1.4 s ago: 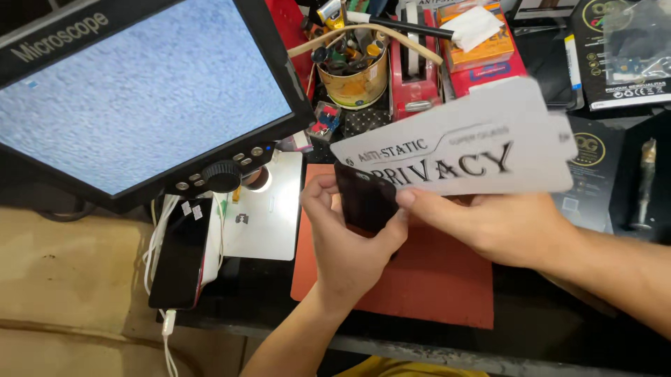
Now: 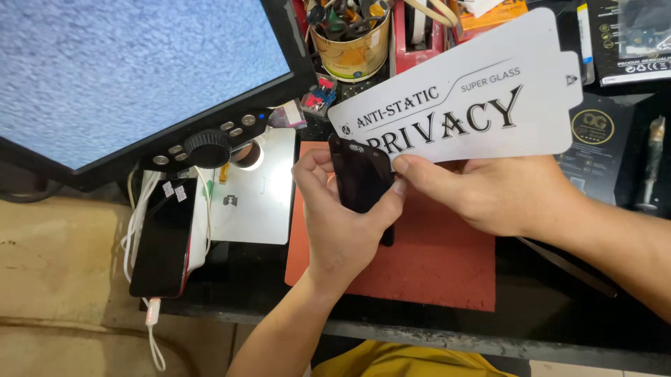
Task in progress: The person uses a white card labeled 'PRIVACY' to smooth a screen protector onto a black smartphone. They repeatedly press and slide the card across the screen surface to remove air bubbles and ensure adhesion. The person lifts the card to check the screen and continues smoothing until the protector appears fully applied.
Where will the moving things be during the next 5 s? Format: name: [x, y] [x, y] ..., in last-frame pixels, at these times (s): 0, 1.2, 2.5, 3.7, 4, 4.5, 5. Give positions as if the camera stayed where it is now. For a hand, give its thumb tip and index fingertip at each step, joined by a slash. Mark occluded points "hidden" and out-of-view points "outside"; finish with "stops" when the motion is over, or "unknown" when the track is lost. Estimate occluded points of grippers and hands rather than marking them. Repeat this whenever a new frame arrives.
white card labeled PRIVACY: [461, 99] [458, 114] [455, 130] [460, 140] [461, 140] [460, 141] [458, 127]
right hand: [401, 161]/[387, 143] [401, 167]/[398, 157] [411, 178]/[398, 156] [406, 177]/[406, 173] [406, 177]/[412, 177] [406, 179]/[412, 181] [404, 173]/[405, 167]

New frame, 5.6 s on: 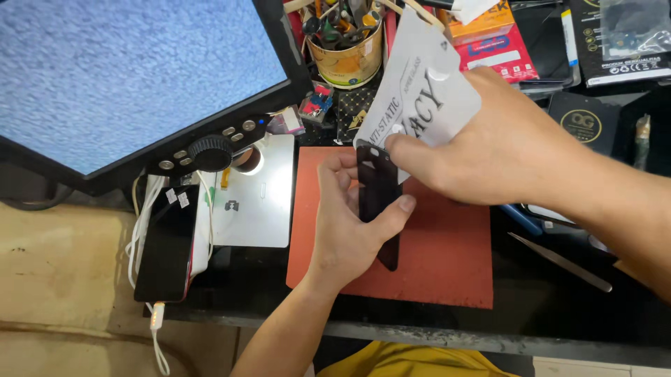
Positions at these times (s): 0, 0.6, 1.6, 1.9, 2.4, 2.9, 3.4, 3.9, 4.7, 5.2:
black smartphone: [380, 201] [380, 208] [383, 210] [384, 211] [386, 211] [381, 201] [376, 198] [403, 213] [403, 216] [399, 211]
white card labeled PRIVACY: [417, 96] [399, 98] [391, 101] [398, 96] [400, 89] [412, 97] [488, 153] [485, 206] [481, 235] [473, 216]
left hand: [409, 199]/[364, 165] [407, 203]/[368, 169] [408, 211]/[372, 175] [412, 213]/[372, 174] [415, 214]/[368, 174] [414, 213]/[355, 169] [412, 213]/[342, 168] [427, 212]/[407, 198] [425, 214]/[404, 201] [423, 214]/[399, 193]
right hand: [403, 141]/[412, 143] [396, 135]/[428, 138] [390, 129]/[407, 133] [395, 127]/[411, 133] [402, 120]/[425, 128] [417, 139]/[422, 147] [437, 187]/[414, 167] [485, 214]/[498, 171] [463, 215]/[489, 219] [464, 207]/[496, 213]

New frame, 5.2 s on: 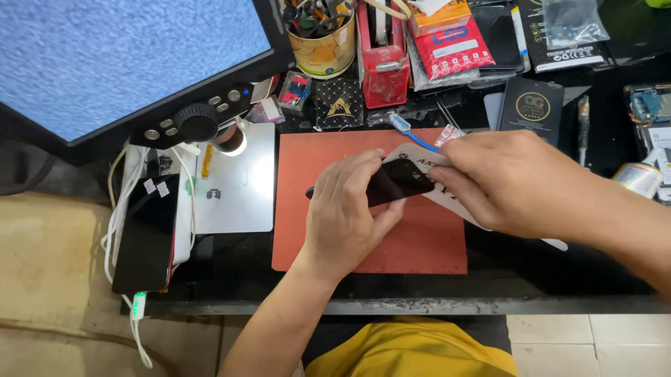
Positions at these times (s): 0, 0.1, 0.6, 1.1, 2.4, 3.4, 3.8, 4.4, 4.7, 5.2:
black smartphone: [377, 184] [377, 185] [377, 175] [367, 168] [365, 173] [374, 181] stops
white card labeled PRIVACY: [445, 185] [443, 186] [460, 161] [444, 157] [442, 172] [440, 198] [439, 201] [437, 205] [439, 195] [438, 204]
left hand: [400, 188]/[377, 164] [400, 188]/[376, 162] [409, 195]/[367, 140] [400, 185]/[348, 136] [389, 186]/[348, 140] [389, 192]/[363, 146] stops
right hand: [436, 177]/[464, 181] [435, 177]/[464, 180] [412, 141]/[458, 139] [407, 141]/[451, 137] [421, 166]/[421, 165] [425, 184]/[435, 198] [423, 189]/[428, 199] [420, 192]/[428, 203] [422, 187]/[432, 198] [418, 189]/[428, 201]

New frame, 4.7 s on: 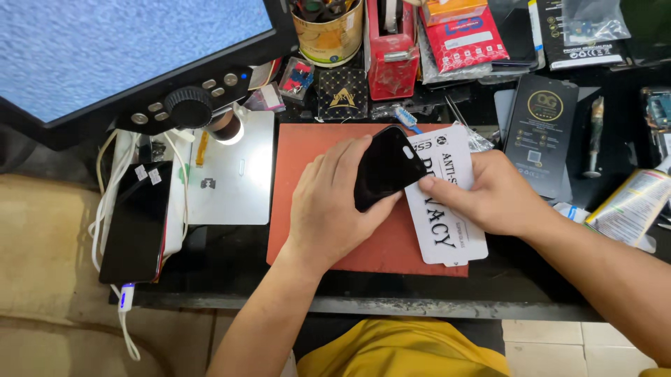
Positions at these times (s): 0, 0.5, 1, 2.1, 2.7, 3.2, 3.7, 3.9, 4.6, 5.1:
black smartphone: [377, 176] [376, 176] [376, 175] [377, 173] [375, 171] [358, 181] [354, 179] [354, 173] [358, 172] [365, 170]
white card labeled PRIVACY: [442, 195] [442, 204] [436, 209] [439, 202] [440, 190] [451, 163] [447, 160] [446, 155] [447, 171] [459, 161]
left hand: [394, 188]/[366, 140] [391, 184]/[365, 141] [390, 182]/[362, 139] [390, 188]/[362, 136] [401, 188]/[360, 127] [375, 170]/[352, 130] [370, 170]/[349, 129] [372, 168]/[345, 127] [396, 190]/[329, 118] [393, 187]/[335, 112]
right hand: [426, 186]/[435, 197] [421, 188]/[431, 201] [417, 193]/[427, 207] [416, 185]/[420, 196] [418, 180]/[429, 193] [404, 156]/[433, 163] [398, 156]/[432, 161] [400, 156]/[432, 161] [403, 161]/[442, 156] [415, 169]/[458, 168]

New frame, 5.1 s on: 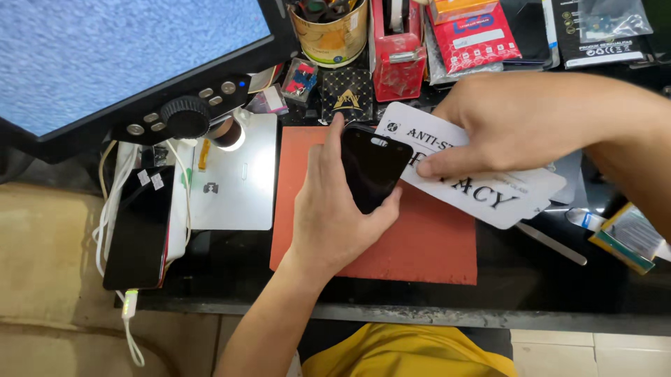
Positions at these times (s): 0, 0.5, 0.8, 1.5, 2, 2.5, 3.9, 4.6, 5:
white card labeled PRIVACY: [468, 168] [475, 176] [474, 169] [460, 198] [458, 198] stops
left hand: [398, 193]/[337, 115] [398, 194]/[346, 114] [395, 196]/[353, 135] [382, 200]/[369, 137] [384, 199]/[373, 136] stops
right hand: [421, 175]/[466, 175] [426, 170]/[465, 172] [428, 167]/[470, 165] [429, 185]/[441, 201] [426, 187]/[442, 202] [431, 191]/[441, 208] stops

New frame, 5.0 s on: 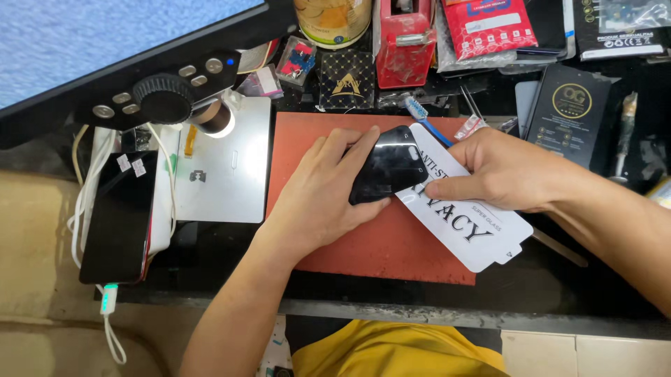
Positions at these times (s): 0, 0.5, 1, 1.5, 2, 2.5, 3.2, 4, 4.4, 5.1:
white card labeled PRIVACY: [456, 197] [455, 196] [457, 197] [456, 199] [454, 200] [456, 201] [456, 203] [456, 204] [463, 205] [465, 212]
right hand: [430, 192]/[437, 206] [427, 191]/[437, 204] [430, 193]/[431, 206] [423, 190]/[436, 210] [419, 194]/[434, 207] [424, 198]/[438, 212] [424, 200]/[443, 214] [420, 199]/[428, 205] [424, 203]/[434, 206] [425, 207]/[445, 218]

